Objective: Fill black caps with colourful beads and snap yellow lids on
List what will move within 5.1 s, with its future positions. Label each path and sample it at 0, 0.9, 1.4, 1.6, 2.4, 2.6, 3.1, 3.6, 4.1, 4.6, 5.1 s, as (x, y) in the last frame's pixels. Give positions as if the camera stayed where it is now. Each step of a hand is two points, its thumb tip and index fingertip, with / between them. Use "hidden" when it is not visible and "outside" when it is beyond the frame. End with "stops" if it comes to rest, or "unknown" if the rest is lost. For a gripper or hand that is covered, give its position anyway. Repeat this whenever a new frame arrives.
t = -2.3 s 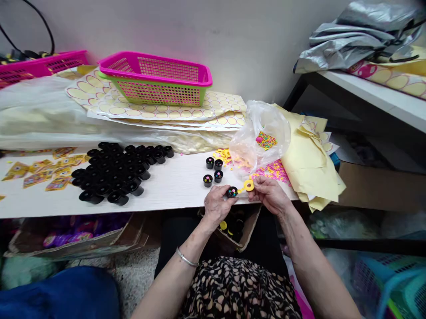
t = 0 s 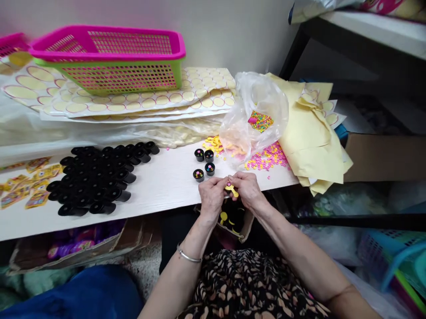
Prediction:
black cap with beads: (198, 175) (198, 175) (198, 175) (198, 175) (198, 175) (198, 175) (198, 175) (211, 189) (218, 180) (220, 181) (221, 183)
yellow snap lid: (230, 187) (231, 188) (232, 192) (235, 198) (253, 234) (249, 237) (233, 222) hidden hidden hidden hidden
yellow snap lid: hidden hidden hidden hidden hidden hidden hidden hidden hidden (227, 154) (238, 181)
left hand: (230, 179)/(230, 184) (229, 183)/(231, 187) (240, 202)/(237, 192) (244, 211)/(240, 197) (252, 236)/(257, 235) (251, 241)/(255, 237) (201, 196)/(195, 179) (212, 193)/(211, 185) (221, 186)/(219, 179) (222, 187)/(220, 180) (224, 188)/(223, 182)
right hand: (226, 177)/(230, 185) (233, 201)/(227, 187) (237, 204)/(232, 193) (248, 214)/(240, 193) (250, 251)/(240, 219) (248, 252)/(236, 223) (237, 224)/(230, 218) (234, 200)/(230, 203) (221, 146)/(216, 144) (227, 154)/(232, 154) (238, 185)/(238, 183)

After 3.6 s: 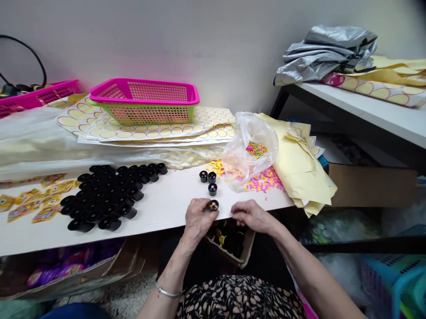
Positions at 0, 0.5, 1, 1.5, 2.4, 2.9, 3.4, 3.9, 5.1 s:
black cap with beads: (213, 206) (220, 198) (221, 199) (223, 200) (223, 201) (226, 204) (225, 206) hidden hidden
yellow snap lid: hidden hidden (229, 174) (238, 199) (222, 197) (226, 201) (226, 202) (228, 197) (237, 220)
left hand: (214, 210)/(213, 202) (222, 203)/(221, 197) (223, 204)/(222, 197) (225, 206)/(224, 199) (217, 200)/(218, 195) (228, 194)/(226, 197) (227, 193)/(225, 197) (228, 191)/(224, 199) (240, 216)/(242, 222)
right hand: (235, 216)/(231, 220) (223, 167)/(219, 165) (229, 174)/(234, 174) (238, 202)/(238, 201) (223, 201)/(224, 205) (227, 192)/(224, 196) (226, 192)/(225, 199) (222, 200)/(225, 199) (241, 215)/(237, 213)

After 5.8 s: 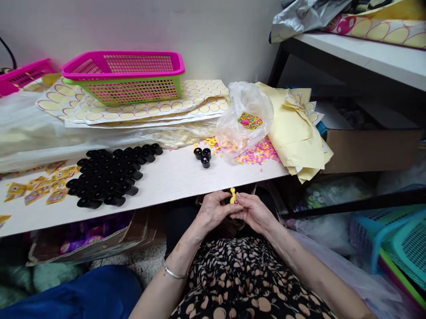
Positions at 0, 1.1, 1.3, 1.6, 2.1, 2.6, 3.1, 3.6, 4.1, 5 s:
black cap with beads: (206, 161) (206, 161) (206, 161) (206, 161) (206, 161) (204, 165) (211, 169) stops
yellow snap lid: (233, 199) (240, 220) (238, 217) (237, 215) (229, 209) (227, 209) hidden hidden hidden hidden
left hand: (242, 208)/(239, 200) (249, 238)/(248, 220) (246, 231)/(245, 217) (248, 233)/(245, 217) (207, 170)/(199, 165) (209, 168)/(205, 163) (214, 175)/(213, 168) stops
right hand: (235, 198)/(233, 200) (238, 229)/(232, 213) (237, 223)/(231, 212) (234, 226)/(231, 215) (231, 215)/(225, 209) (225, 215)/(221, 201) (242, 163)/(241, 168) (241, 150)/(238, 149) (231, 146)/(233, 144) (238, 153)/(236, 157)

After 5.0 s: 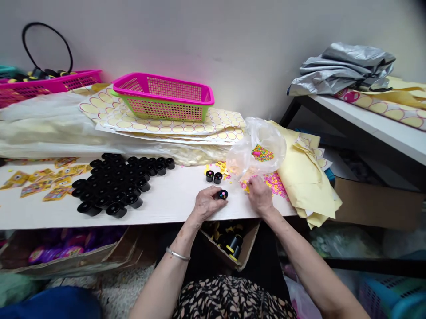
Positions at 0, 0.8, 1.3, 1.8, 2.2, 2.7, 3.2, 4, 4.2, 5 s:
yellow snap lid: (248, 189) (239, 194) (224, 193) (224, 194) (225, 196) (226, 198) (230, 202) (246, 239) (248, 243) (229, 240)
left hand: (226, 202)/(224, 193) (228, 204)/(226, 196) (224, 203)/(224, 200) (226, 190)/(224, 196) (227, 188)/(227, 194) (226, 187)/(224, 196) (240, 211)/(233, 199) (253, 260)/(257, 238) (254, 263)/(258, 242) (218, 190)/(215, 185)
right hand: (251, 183)/(248, 186) (234, 195)/(235, 191) (221, 197)/(222, 196) (220, 197)/(222, 194) (226, 188)/(224, 194) (225, 188)/(226, 195) (235, 199)/(236, 198) (251, 252)/(236, 235) (254, 259)/(239, 239) (228, 244)/(226, 233)

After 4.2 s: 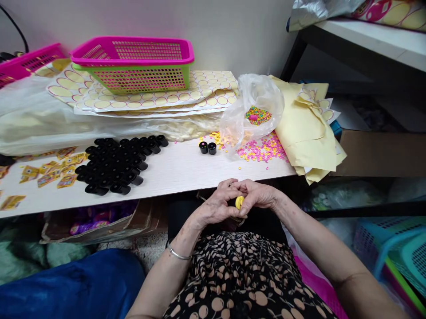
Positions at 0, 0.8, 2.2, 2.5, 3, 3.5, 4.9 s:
black cap with beads: (212, 148) (212, 148) (217, 167) stops
yellow snap lid: (240, 203) (227, 203) hidden hidden hidden hidden hidden
left hand: (246, 218)/(250, 201) (211, 160)/(208, 156) (219, 171)/(217, 166) stops
right hand: (244, 215)/(231, 201) (226, 207)/(225, 198) (233, 167)/(233, 170) (232, 165)/(233, 169) (233, 167)/(232, 169) (219, 164)/(219, 170) (227, 142)/(228, 145)

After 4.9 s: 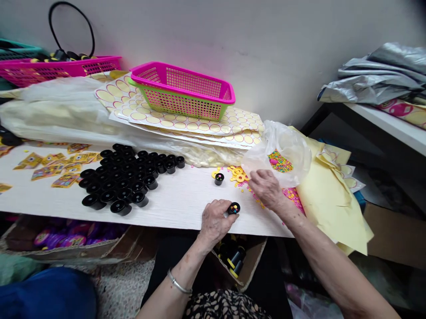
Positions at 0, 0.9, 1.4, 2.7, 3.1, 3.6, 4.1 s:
yellow snap lid: (247, 178) (240, 205) (237, 206) (236, 208) (237, 208) (241, 224) (254, 254)
left hand: (236, 215)/(235, 209) (237, 215)/(234, 210) (224, 211)/(228, 206) (239, 200)/(233, 205) (239, 200)/(230, 195) (252, 235)/(245, 217) (260, 266)/(262, 254)
right hand: (252, 184)/(250, 186) (241, 211)/(241, 205) (237, 211)/(240, 212) (238, 199)/(238, 206) (241, 200)/(240, 207) (256, 219)/(250, 221) (263, 242)/(244, 243)

